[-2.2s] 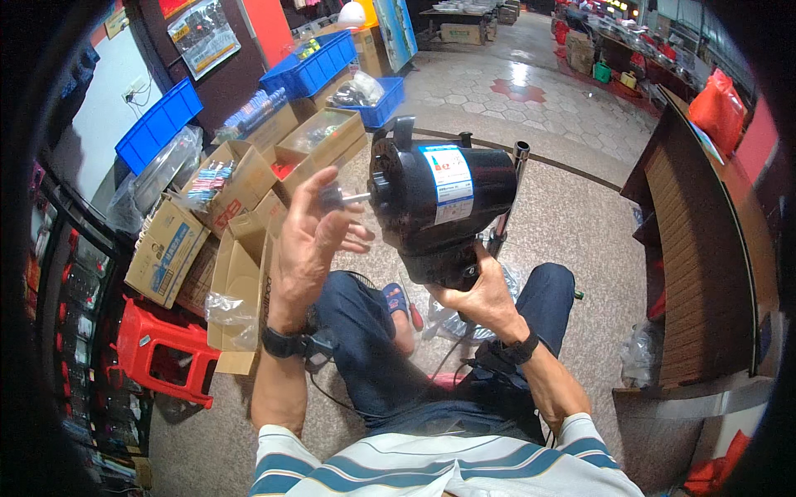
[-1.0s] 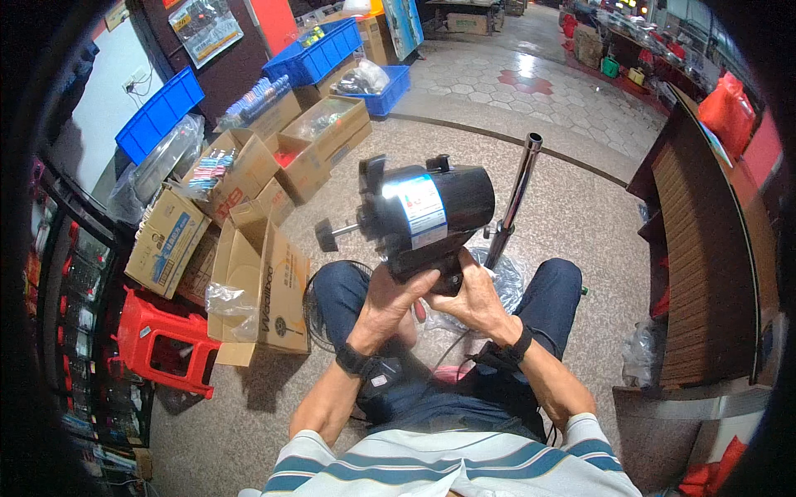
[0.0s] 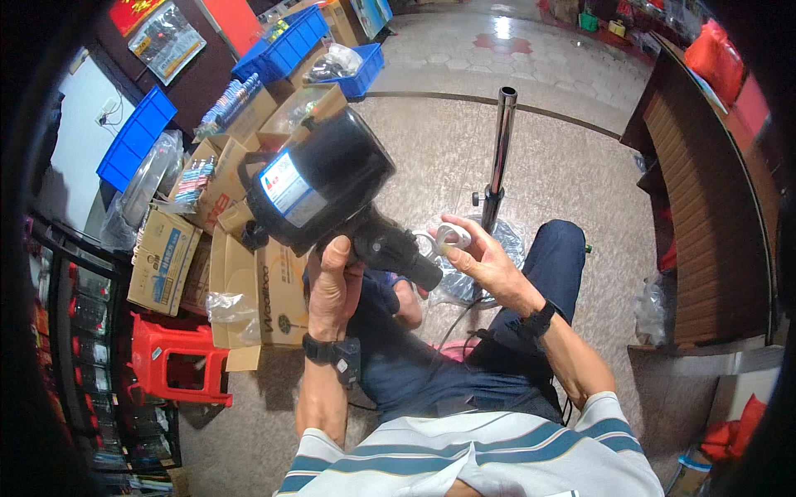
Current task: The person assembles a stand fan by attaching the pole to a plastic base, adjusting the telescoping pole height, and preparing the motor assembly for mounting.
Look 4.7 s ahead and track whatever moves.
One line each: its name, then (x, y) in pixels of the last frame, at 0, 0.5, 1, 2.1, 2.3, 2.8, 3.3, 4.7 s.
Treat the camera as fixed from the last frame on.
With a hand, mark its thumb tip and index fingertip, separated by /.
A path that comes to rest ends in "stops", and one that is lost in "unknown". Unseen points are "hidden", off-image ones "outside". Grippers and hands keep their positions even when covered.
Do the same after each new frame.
black fan motor with white cord: (326, 190) (328, 188) (347, 179) (375, 156) (391, 162) (402, 169) (400, 171) (682, 230)
left hand: (337, 239)/(341, 216) (339, 239)/(340, 214) (353, 230)/(337, 202) (369, 215)/(381, 196) (380, 220)/(390, 203) (393, 217)/(394, 207) (390, 228)/(392, 219) (638, 302)/(659, 260)
right hand: (445, 254)/(438, 224) (457, 233)/(445, 241) (463, 243)/(449, 239) (467, 265)/(466, 276) (459, 269)/(459, 287) (447, 281)/(445, 281) (449, 283)/(443, 282) (665, 289)/(644, 256)

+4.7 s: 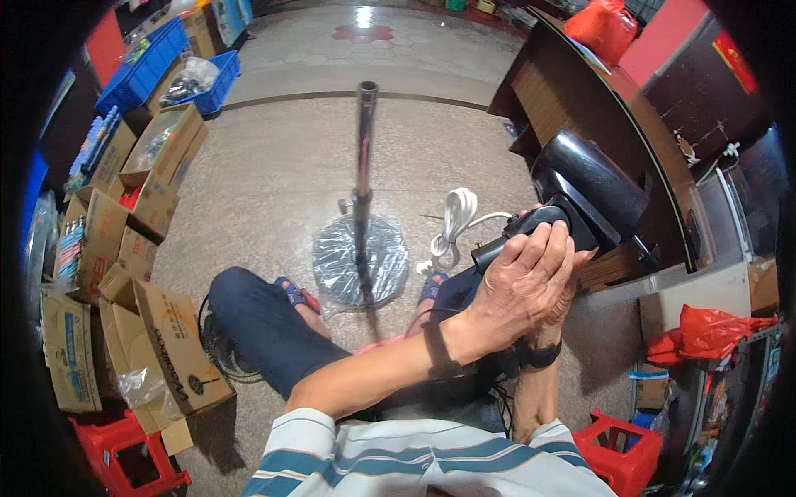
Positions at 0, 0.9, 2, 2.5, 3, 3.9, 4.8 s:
black fan motor with white cord: (580, 201) (545, 206) (512, 205) (512, 193) (505, 198) (498, 200) (491, 201)
left hand: (545, 280)/(560, 237) (461, 258)/(465, 263) (455, 242)/(458, 255) (460, 212)/(468, 224) (457, 212)/(463, 226) (446, 213)/(453, 229) (437, 214)/(445, 231)
right hand: (570, 260)/(538, 229) (520, 239)/(510, 226) (511, 222)/(500, 216) (519, 198)/(507, 195) (513, 201)/(500, 198) (507, 202)/(495, 198) (499, 202)/(486, 198)

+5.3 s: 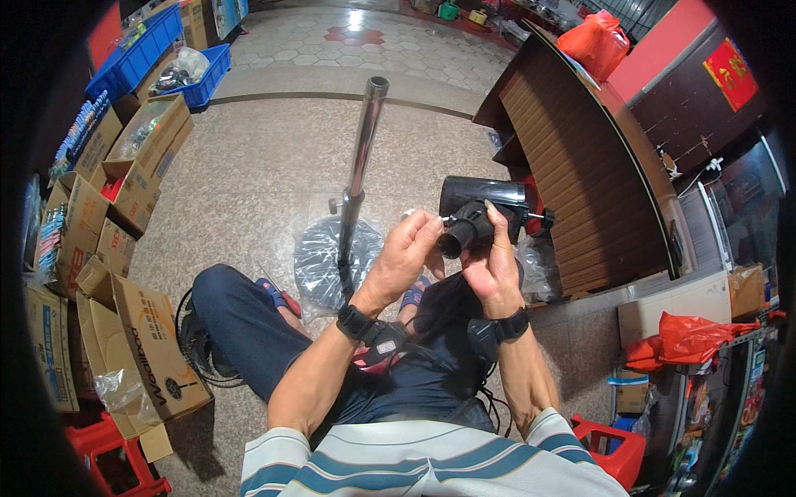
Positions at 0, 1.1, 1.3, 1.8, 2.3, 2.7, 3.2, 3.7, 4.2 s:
black fan motor with white cord: (483, 209) (438, 247) (430, 252) (427, 249) (438, 242) (467, 210) (580, 61) outside outside
left hand: (432, 222)/(438, 234) (385, 252)/(392, 259) (382, 261)/(385, 262) (377, 276)/(372, 274) (386, 279)/(383, 273) (370, 262)/(372, 258) (344, 198)/(352, 203) (319, 166)/(325, 168) (338, 155)/(344, 141)
right hand: (489, 208)/(475, 205) (433, 235)/(424, 237) (424, 241)/(416, 243) (411, 246)/(408, 250) (422, 243)/(419, 245) (460, 216)/(453, 218) (552, 106)/(521, 78) (443, 0)/outside outside

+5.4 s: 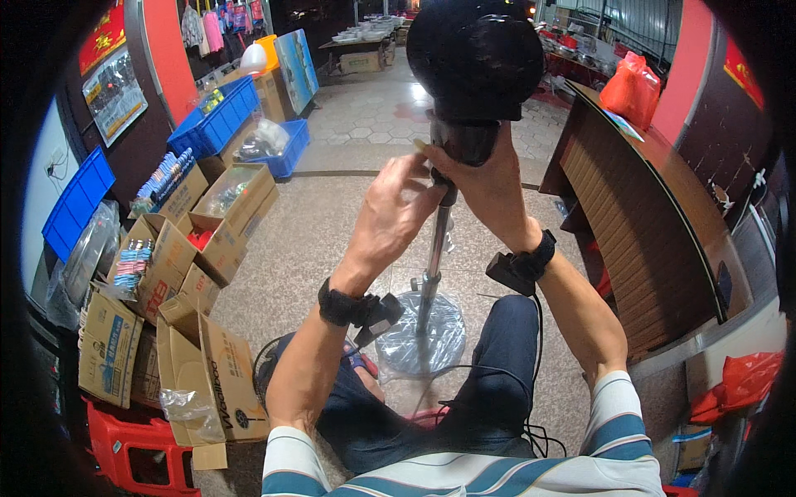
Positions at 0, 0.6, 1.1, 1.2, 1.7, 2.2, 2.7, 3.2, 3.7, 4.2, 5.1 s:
black fan motor with white cord: (474, 70) (449, 83) (421, 78) (425, 76) (427, 80) (437, 79) (438, 78) (443, 78) (439, 78) outside (226, 187)
left hand: (437, 190)/(426, 165) (462, 179)/(436, 157) (458, 182)/(446, 171) (463, 180)/(451, 171) (460, 184)/(445, 154) (474, 181)/(453, 153) (476, 170)/(460, 157) (490, 168)/(467, 157) (482, 160)/(461, 150) (446, 76)/(444, 38) (269, 269)/(267, 236)
right hand: (420, 154)/(465, 107) (460, 186)/(473, 137) (433, 218)/(420, 206) (445, 206)/(437, 194) (437, 219)/(438, 201) (444, 238)/(453, 217) (443, 229)/(440, 223) (434, 231)/(431, 215) (422, 227)/(428, 220) (419, 226)/(424, 223) (421, 246)/(427, 252)

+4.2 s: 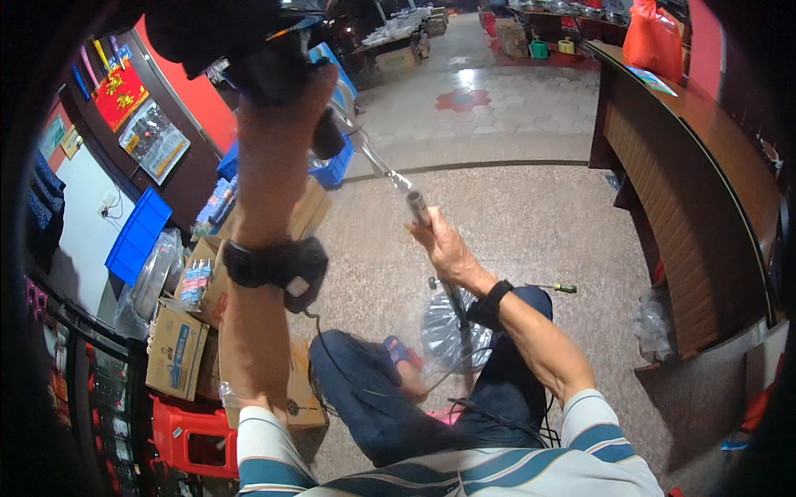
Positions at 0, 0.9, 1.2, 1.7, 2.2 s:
black fan motor with white cord: (243, 35) (238, 220) (239, 224) (269, 214) (291, 206)
fan stand pole with round base: (449, 283) (461, 266) (469, 255) (559, 208) (621, 211)
left hand: (333, 102)/(318, 69) (284, 279)/(276, 253) (284, 277)/(277, 255) (316, 266)/(308, 248) (329, 260)/(323, 251)
right hand: (410, 229)/(416, 225) (429, 245)/(438, 250) (436, 234)/(444, 242) (544, 171)/(552, 179) (611, 173)/(612, 185)

